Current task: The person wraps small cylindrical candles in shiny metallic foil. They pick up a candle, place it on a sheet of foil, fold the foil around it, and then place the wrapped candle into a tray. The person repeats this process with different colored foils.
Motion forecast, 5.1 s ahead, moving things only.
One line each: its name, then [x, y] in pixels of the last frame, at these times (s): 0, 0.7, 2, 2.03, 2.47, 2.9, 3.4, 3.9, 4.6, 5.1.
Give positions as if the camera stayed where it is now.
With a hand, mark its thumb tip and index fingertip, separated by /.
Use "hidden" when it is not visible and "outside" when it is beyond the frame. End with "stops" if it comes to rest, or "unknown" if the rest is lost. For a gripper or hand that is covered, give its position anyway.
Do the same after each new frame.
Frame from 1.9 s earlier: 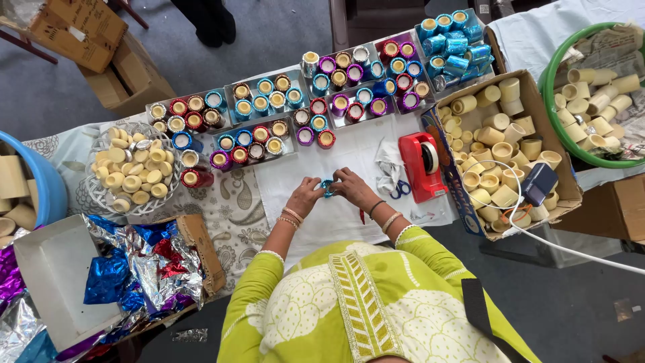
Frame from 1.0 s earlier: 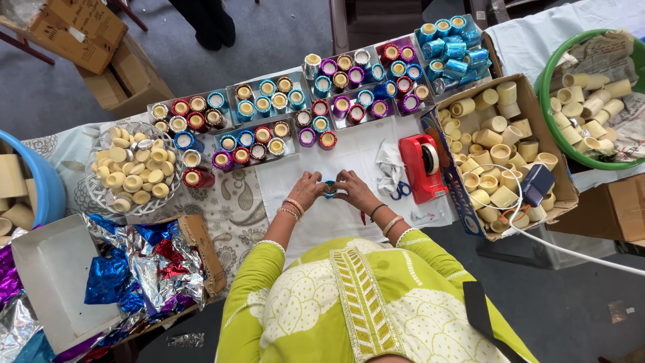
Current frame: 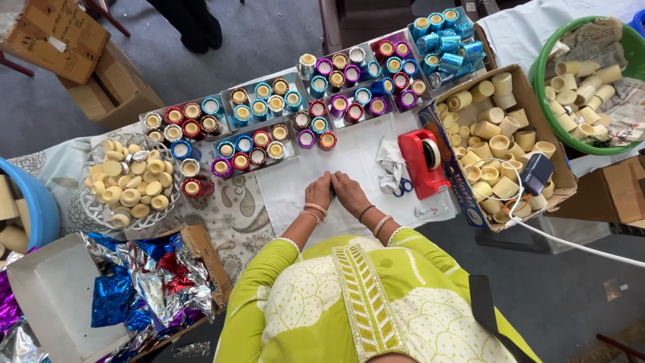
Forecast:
left hand: [330, 185]/[327, 179] [323, 194]/[331, 190] [325, 194]/[327, 193] [325, 194]/[327, 193] [320, 198]/[330, 194] [320, 193]/[334, 189] [321, 195]/[332, 190] [328, 197]/[329, 192] [327, 199]/[330, 189] [321, 198]/[331, 189]
right hand: [336, 188]/[334, 182] [343, 195]/[338, 189] [336, 198]/[334, 193] [336, 198]/[334, 193] [337, 198]/[336, 192] [336, 200]/[334, 192] [338, 199]/[335, 188] [333, 185]/[334, 182] [348, 182]/[347, 175] [342, 200]/[336, 192]

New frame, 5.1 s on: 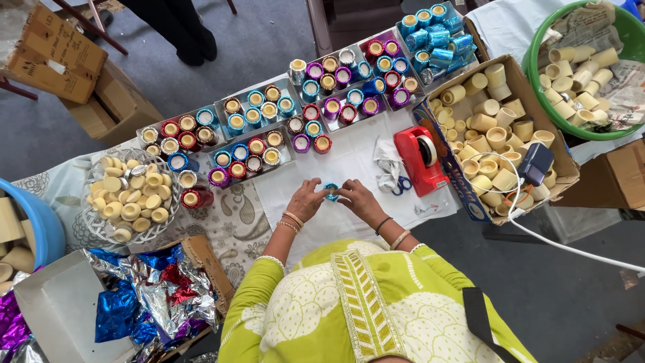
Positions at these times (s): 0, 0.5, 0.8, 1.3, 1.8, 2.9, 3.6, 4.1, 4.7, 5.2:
left hand: [320, 201]/[329, 191] [335, 207]/[334, 176] [335, 193]/[331, 169] [334, 204]/[331, 178] [331, 198]/[327, 177] [328, 201]/[325, 178] [334, 200]/[335, 186] [330, 199]/[330, 188] [330, 201]/[331, 187] [325, 201]/[328, 190]
right hand: [341, 201]/[334, 194] [354, 193]/[353, 182] [354, 198]/[353, 187] [344, 197]/[341, 181] [337, 193]/[332, 179] [333, 185]/[331, 177] [345, 181]/[343, 175] [338, 192]/[335, 177] [343, 191]/[340, 182] [339, 197]/[335, 192]

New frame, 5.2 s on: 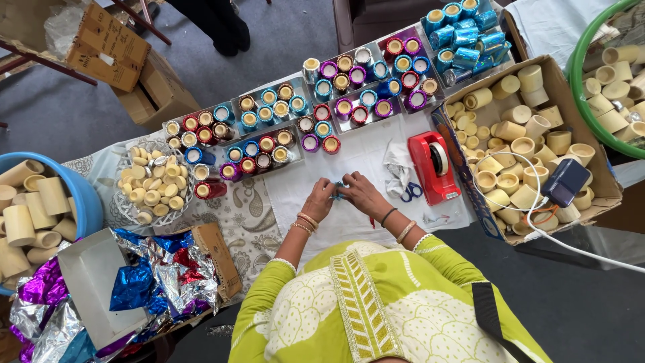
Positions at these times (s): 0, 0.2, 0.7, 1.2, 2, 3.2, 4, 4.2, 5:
left hand: [331, 200]/[334, 190] [335, 200]/[336, 184] [336, 196]/[334, 187] [335, 190]/[334, 185] [333, 189]/[333, 178] [333, 188]/[330, 180] [326, 186]/[325, 176] [328, 186]/[321, 183] [327, 186]/[327, 186]
right hand: [344, 198]/[340, 192] [344, 195]/[339, 192] [346, 188]/[340, 178] [340, 188]/[336, 174] [340, 185]/[338, 177] [337, 188]/[332, 176] [335, 183]/[332, 172] [335, 182]/[333, 175] [335, 188]/[332, 186]

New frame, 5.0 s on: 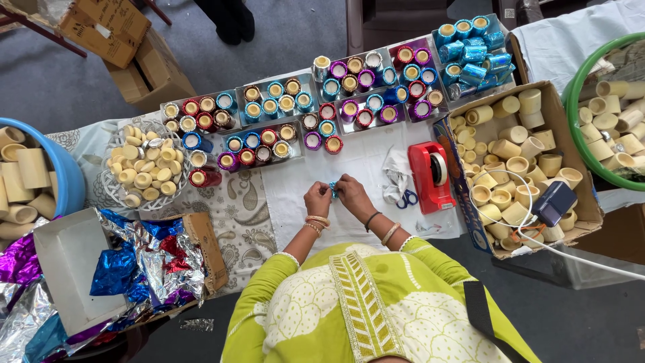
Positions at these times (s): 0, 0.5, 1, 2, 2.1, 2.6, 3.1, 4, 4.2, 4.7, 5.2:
blue foil-wrapped candle: [334, 189] [336, 187] [335, 187] [336, 188] [335, 188] [338, 189] [343, 190] [353, 193] stops
piece of clear tape: hidden hidden hidden hidden hidden hidden hidden [462, 194] [464, 198] [465, 207] [449, 222]
left hand: [330, 188]/[329, 188] [336, 192]/[335, 190] [334, 205]/[338, 196] [334, 205]/[331, 182] [333, 210]/[329, 186] [334, 213]/[336, 190] [335, 212]/[339, 191] [342, 205]/[350, 191] stops
right hand: [339, 191]/[336, 188] [342, 189]/[342, 183] [336, 188]/[342, 180] [337, 185]/[340, 178] [337, 186]/[340, 178] [339, 186]/[340, 180] [399, 197]/[397, 193] [466, 198]/[466, 199] [468, 201]/[468, 200] [467, 205]/[470, 204] [452, 217]/[450, 218]

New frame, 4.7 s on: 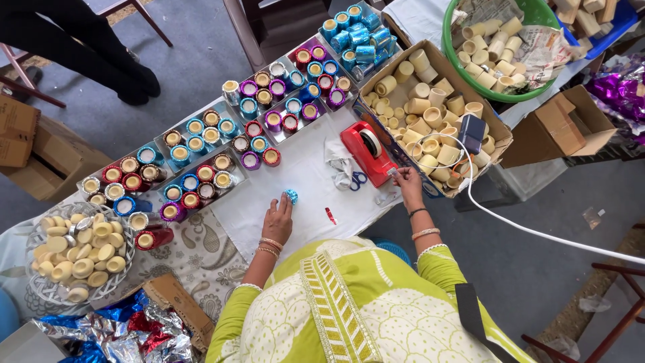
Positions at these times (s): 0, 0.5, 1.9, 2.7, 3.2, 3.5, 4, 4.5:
piece of clear tape: [393, 173] [388, 193] [285, 194] hidden hidden hidden hidden hidden
right hand: [394, 171]/[397, 170] [390, 187]/[388, 189] [285, 197]/[284, 193] [286, 199]/[289, 185] [297, 190]/[298, 189] [286, 197]/[287, 194] [287, 199]/[287, 188] [288, 194]/[286, 193]

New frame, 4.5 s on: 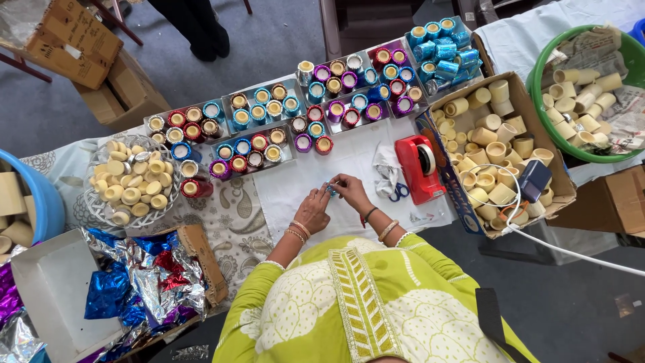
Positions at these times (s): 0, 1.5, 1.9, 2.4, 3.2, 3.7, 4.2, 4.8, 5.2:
left hand: [323, 215]/[328, 191] [321, 211]/[329, 186] [326, 196]/[329, 173] [324, 192]/[324, 174] [322, 195]/[326, 188] [328, 190]/[330, 190] [328, 186]/[331, 185] [327, 191]/[330, 184] [330, 195]/[337, 186]
right hand: [331, 184]/[330, 183] [332, 192]/[340, 181] [344, 190]/[344, 188] [341, 201]/[349, 176] [334, 197]/[337, 178] [334, 198]/[333, 179] [337, 199]/[336, 191] [338, 193]/[337, 187] [341, 193]/[339, 187]

